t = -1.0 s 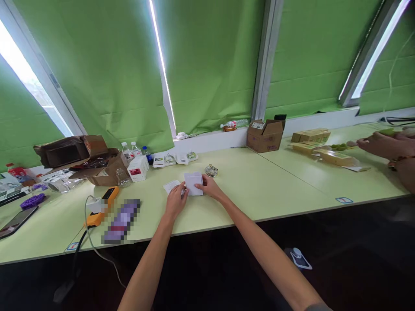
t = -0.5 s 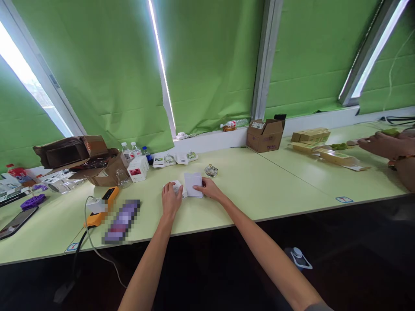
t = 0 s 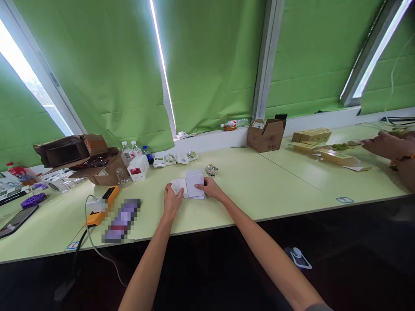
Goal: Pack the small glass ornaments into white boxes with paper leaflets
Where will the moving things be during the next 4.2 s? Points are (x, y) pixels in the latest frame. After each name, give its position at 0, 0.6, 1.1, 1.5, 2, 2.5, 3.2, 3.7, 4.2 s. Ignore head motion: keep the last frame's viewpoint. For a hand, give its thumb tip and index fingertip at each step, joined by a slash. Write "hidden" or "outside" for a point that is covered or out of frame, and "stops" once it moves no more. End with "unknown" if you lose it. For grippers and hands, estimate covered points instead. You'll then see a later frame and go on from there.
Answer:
folded white paper leaflet: (195, 184) (196, 186) (197, 185) (198, 183) (197, 182) (196, 182) (198, 183) (203, 173) (210, 166)
flat white printed box: (179, 187) (182, 189) (183, 189) (183, 181) (182, 181) (181, 181) (181, 181) (189, 187) (193, 192)
left hand: (182, 189)/(174, 183) (184, 189)/(179, 185) (183, 188)/(182, 184) (185, 189)/(178, 179) (184, 187)/(178, 178) (185, 188)/(180, 180) (185, 188)/(180, 180) (185, 187)/(185, 182) (189, 190)/(192, 188)
right hand: (195, 187)/(194, 182) (195, 188)/(195, 186) (196, 186)/(196, 185) (197, 182)/(196, 181) (197, 181)/(196, 181) (197, 181)/(197, 182) (197, 181)/(197, 183) (204, 173)/(203, 172) (210, 168)/(211, 168)

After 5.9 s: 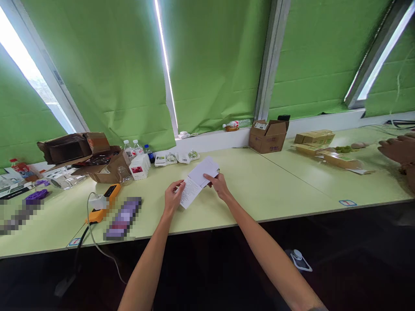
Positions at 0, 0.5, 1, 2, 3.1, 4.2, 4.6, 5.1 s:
folded white paper leaflet: (205, 172) (204, 173) (204, 172) (205, 174) (203, 174) (198, 180) (196, 181) hidden
flat white printed box: (189, 193) (188, 191) (190, 188) (191, 188) (193, 185) stops
left hand: (184, 185)/(185, 182) (186, 187)/(182, 180) (193, 191)/(187, 173) (196, 192)/(189, 177) (198, 194)/(188, 178) (197, 193)/(185, 177) stops
right hand: (204, 175)/(207, 178) (202, 176)/(203, 177) (203, 176)/(203, 177) (203, 175)/(202, 177) (209, 171)/(209, 172) (204, 176)/(203, 181) (201, 179)/(201, 184) (200, 181)/(201, 188)

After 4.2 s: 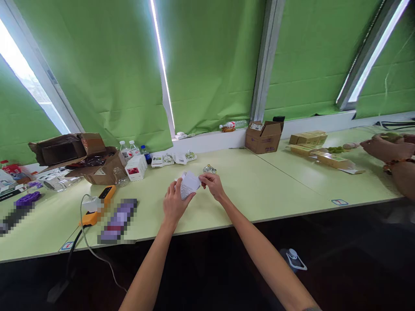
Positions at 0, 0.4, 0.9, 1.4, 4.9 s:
flat white printed box: (189, 185) (188, 185) (187, 186) (187, 186) (177, 184)
right hand: (200, 177)/(199, 182) (197, 180)/(197, 185) (196, 182)/(197, 189) (195, 184)/(194, 188) (200, 187)/(197, 188)

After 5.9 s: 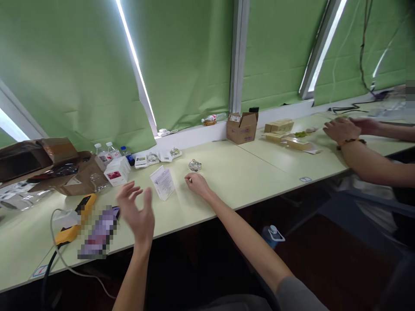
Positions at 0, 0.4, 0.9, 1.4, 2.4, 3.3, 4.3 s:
flat white printed box: (163, 183) (161, 177) (157, 172) stops
small glass ornament: (195, 165) (195, 165) (194, 164) (187, 168) (185, 170) stops
left hand: (156, 190)/(138, 182) (165, 188)/(160, 184) (160, 187)/(156, 181) (157, 180)/(147, 175) (166, 187)/(163, 196) stops
right hand: (188, 181)/(186, 181) (189, 179)/(186, 179) (195, 168)/(197, 160) (189, 169)/(188, 164) (198, 172)/(194, 173) (195, 176)/(191, 172) (184, 173)/(188, 170)

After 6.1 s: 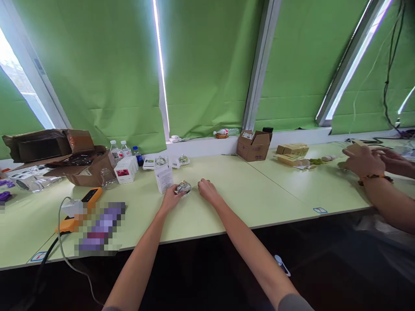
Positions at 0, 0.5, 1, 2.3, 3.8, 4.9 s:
right hand: (201, 188)/(200, 190) (195, 182)/(191, 181) (190, 183)/(188, 181) stops

